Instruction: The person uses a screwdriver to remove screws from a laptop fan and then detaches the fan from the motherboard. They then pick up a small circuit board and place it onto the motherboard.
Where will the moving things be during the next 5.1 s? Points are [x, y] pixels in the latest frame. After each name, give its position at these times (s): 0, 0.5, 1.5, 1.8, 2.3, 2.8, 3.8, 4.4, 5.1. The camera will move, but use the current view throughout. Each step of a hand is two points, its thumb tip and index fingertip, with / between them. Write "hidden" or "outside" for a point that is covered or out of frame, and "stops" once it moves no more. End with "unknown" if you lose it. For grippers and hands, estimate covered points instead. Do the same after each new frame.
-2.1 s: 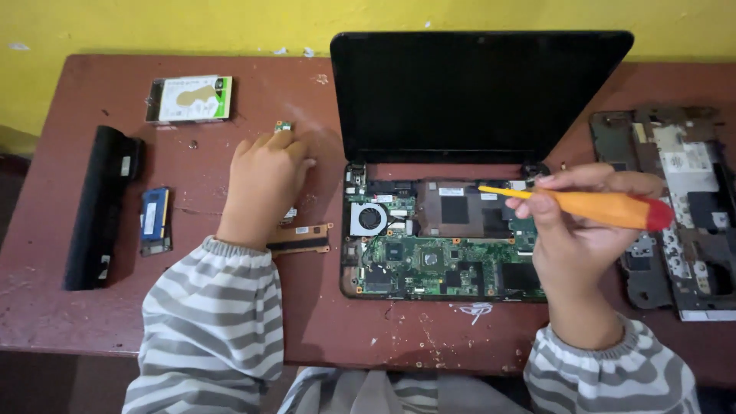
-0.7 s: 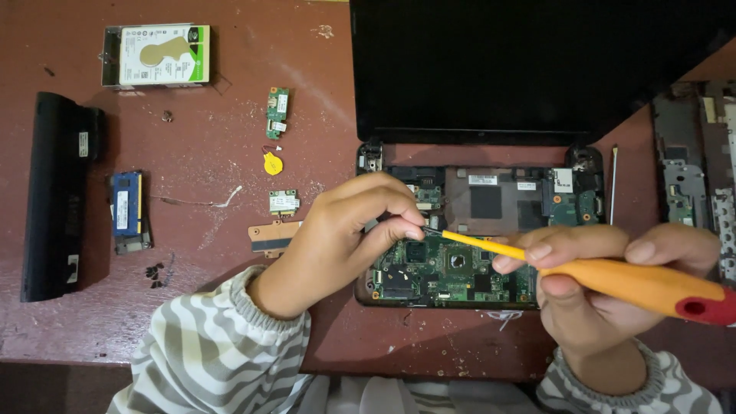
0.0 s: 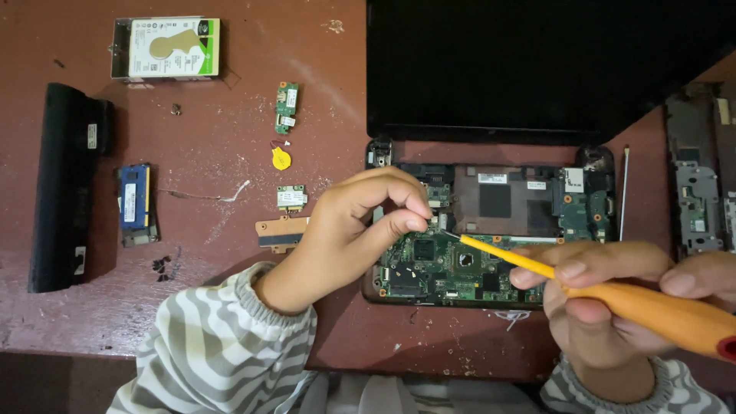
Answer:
yellow screwdriver with red cap: [615, 298] [608, 297] [601, 275] [577, 234] [488, 214] [479, 217] [462, 220] [462, 199] [453, 225]
left hand: [423, 217]/[425, 217] [425, 221]/[430, 221] [374, 195]/[417, 184] [372, 222]/[400, 232] [361, 222]/[386, 223] [372, 225]/[381, 226] [375, 226]/[381, 226] [373, 226]/[394, 222] [383, 224]/[398, 215]
right hand: [581, 301]/[704, 286] [570, 303]/[637, 285] [582, 285]/[603, 276] [583, 247]/[561, 225] [443, 222]/[462, 207] [438, 226]/[462, 205] [437, 235]/[437, 209] [423, 216]/[416, 194] [415, 239]/[428, 214]

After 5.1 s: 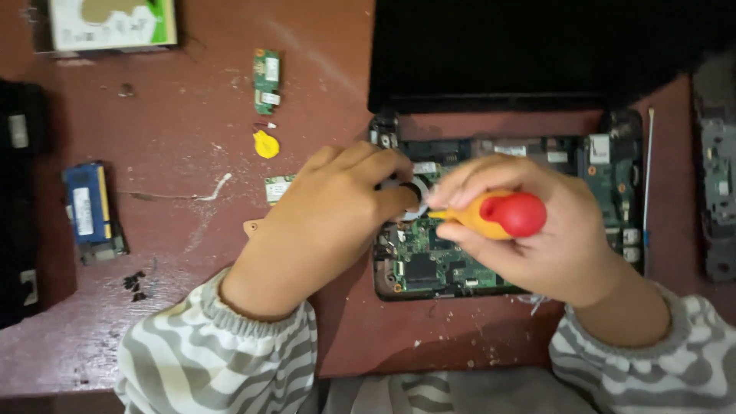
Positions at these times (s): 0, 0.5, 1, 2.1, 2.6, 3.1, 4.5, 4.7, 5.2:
yellow screwdriver with red cap: [488, 215] [462, 224] [483, 199] [487, 204] [510, 202] [511, 185] [492, 224] [502, 190] [506, 202]
right hand: [438, 234]/[457, 204] [452, 230]/[441, 201] [438, 224]/[448, 188] [461, 226]/[462, 180] [434, 213]/[456, 197] [475, 207]/[470, 138] [427, 232]/[453, 196] [439, 210]/[463, 151] [460, 226]/[471, 140]

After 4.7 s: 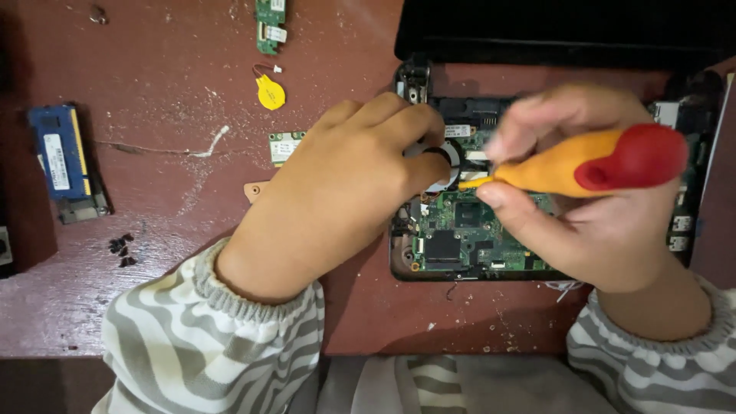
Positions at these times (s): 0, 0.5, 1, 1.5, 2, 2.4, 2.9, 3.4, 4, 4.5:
yellow screwdriver with red cap: [569, 166] [575, 181] [563, 174] [563, 177] [571, 155] [561, 157] [568, 161] [576, 166] [562, 178] [569, 160]
right hand: [482, 185]/[525, 114] [508, 206]/[540, 99] [473, 183]/[531, 128] [494, 194]/[563, 112] [485, 176]/[545, 124] [492, 184]/[573, 114] [511, 187]/[567, 101] [477, 175]/[557, 106] [477, 200]/[550, 118] [510, 185]/[562, 123]

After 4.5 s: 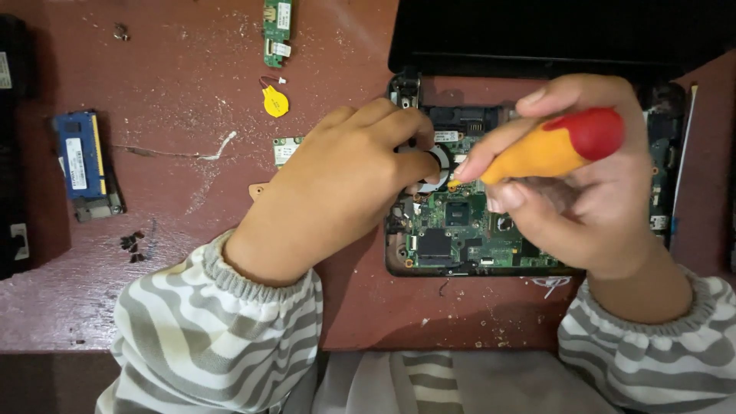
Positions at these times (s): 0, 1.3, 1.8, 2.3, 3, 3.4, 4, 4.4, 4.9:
yellow screwdriver with red cap: [541, 152] [536, 163] [538, 175] [539, 173] [536, 167] [531, 159] [533, 161] [531, 176] [533, 160]
right hand: [492, 176]/[532, 119] [463, 184]/[524, 121] [462, 197]/[532, 117] [485, 199]/[517, 113] [466, 184]/[512, 128] [483, 184]/[519, 118] [466, 188]/[523, 130] [456, 196]/[518, 137] [457, 183]/[516, 131]

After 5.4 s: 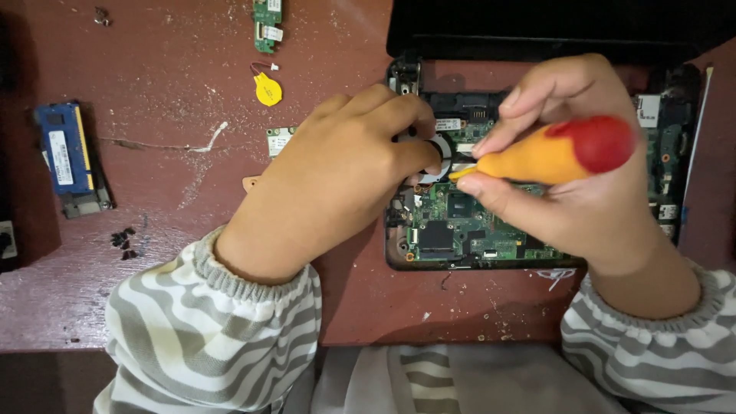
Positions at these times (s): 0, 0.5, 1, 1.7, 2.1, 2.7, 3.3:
yellow screwdriver with red cap: [543, 155] [555, 153] [542, 142] [538, 160] [522, 152] [716, 205] [711, 245]
left hand: [413, 167]/[428, 166] [409, 165]/[428, 163] [412, 168]/[424, 165] [408, 168]/[427, 166] [423, 171]/[438, 167] [408, 177]/[448, 189] [467, 281]/[475, 267]
right hand: [459, 182]/[519, 106] [455, 176]/[496, 152] [451, 180]/[486, 116] [458, 183]/[514, 137] [453, 177]/[516, 134] [622, 205]/[651, 178] outside/[710, 228]

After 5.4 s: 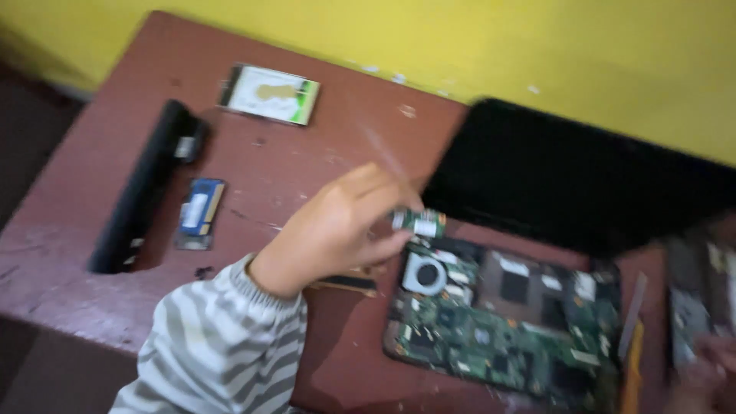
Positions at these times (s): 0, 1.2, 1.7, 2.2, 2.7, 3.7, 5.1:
small narrow green circuit board: [419, 223] [539, 305] [536, 304] [578, 294] [549, 314] [517, 289] [440, 292]
left hand: [410, 230]/[418, 207] [538, 318]/[545, 300] [536, 316]/[542, 295] [505, 297]/[521, 291] [529, 298]/[530, 292] [509, 283]/[505, 268] [432, 277]/[452, 265]
right hand: [683, 348]/[695, 341] [551, 314]/[549, 301] [538, 309]/[544, 304] [581, 297]/[586, 299] [562, 313]/[559, 290] [542, 307]/[542, 299] [468, 335]/[455, 336]

